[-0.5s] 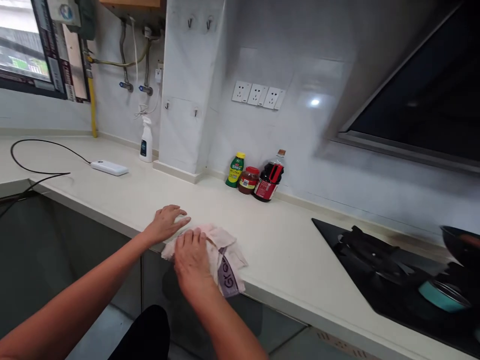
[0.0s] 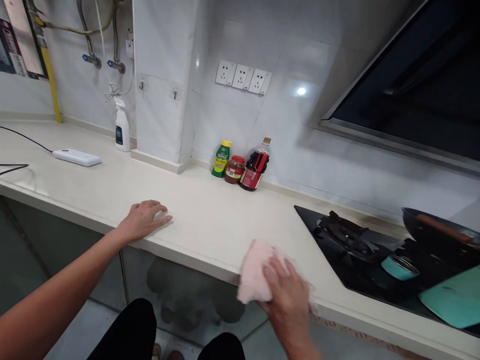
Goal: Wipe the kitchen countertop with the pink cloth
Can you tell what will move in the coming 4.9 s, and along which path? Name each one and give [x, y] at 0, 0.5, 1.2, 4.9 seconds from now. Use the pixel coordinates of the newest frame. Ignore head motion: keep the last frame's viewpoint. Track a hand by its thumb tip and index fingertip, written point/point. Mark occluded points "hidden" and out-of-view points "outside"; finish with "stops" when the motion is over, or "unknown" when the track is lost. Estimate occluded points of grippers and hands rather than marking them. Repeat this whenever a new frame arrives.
pink cloth: [264, 275] [324, 287] [245, 264] [305, 257]
right hand: [262, 286]/[263, 269] [287, 277]/[297, 267] [245, 256]/[244, 249] [299, 257]/[301, 250]

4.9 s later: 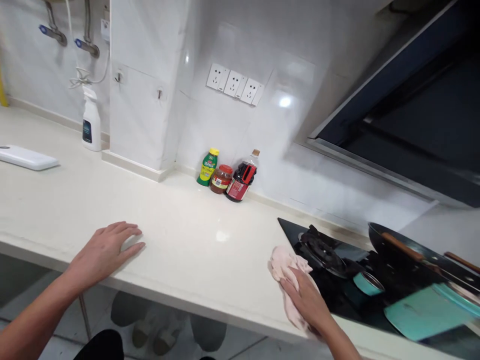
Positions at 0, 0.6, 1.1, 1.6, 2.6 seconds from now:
pink cloth: [290, 280] [299, 295] [307, 310] [299, 306] [299, 305]

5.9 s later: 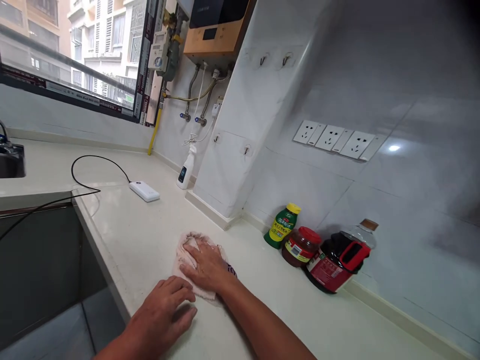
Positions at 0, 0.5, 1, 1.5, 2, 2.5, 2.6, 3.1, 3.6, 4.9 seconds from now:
pink cloth: [201, 262] [352, 352] [281, 328] [201, 302] [330, 312] outside outside hidden hidden outside
left hand: [188, 304]/[193, 306] [191, 304]/[193, 303] [194, 306]/[196, 303] [189, 288]/[194, 269] [192, 296]/[190, 286] [193, 292]/[189, 284] [193, 293]/[189, 285] [196, 300]/[195, 288] [196, 303]/[196, 291] [199, 297]/[199, 283]
right hand: [181, 266]/[185, 246] [335, 340]/[331, 316] unknown

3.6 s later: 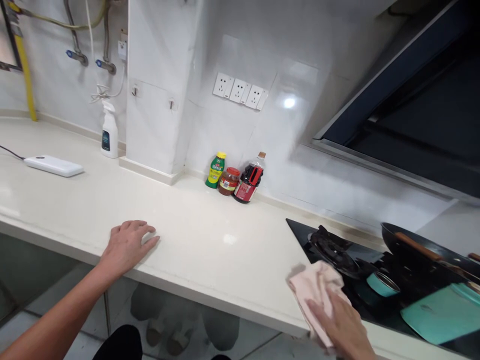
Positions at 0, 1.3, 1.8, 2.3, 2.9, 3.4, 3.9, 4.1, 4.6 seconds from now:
pink cloth: hidden [221, 246] [210, 259] [195, 277] [234, 295] [315, 325] [386, 351] [324, 320] [213, 286]

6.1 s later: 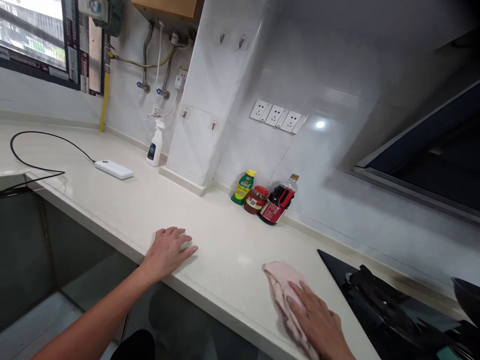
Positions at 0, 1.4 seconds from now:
pink cloth: [289, 298] [306, 316]
right hand: [291, 302]/[290, 286] [295, 307]/[300, 298]

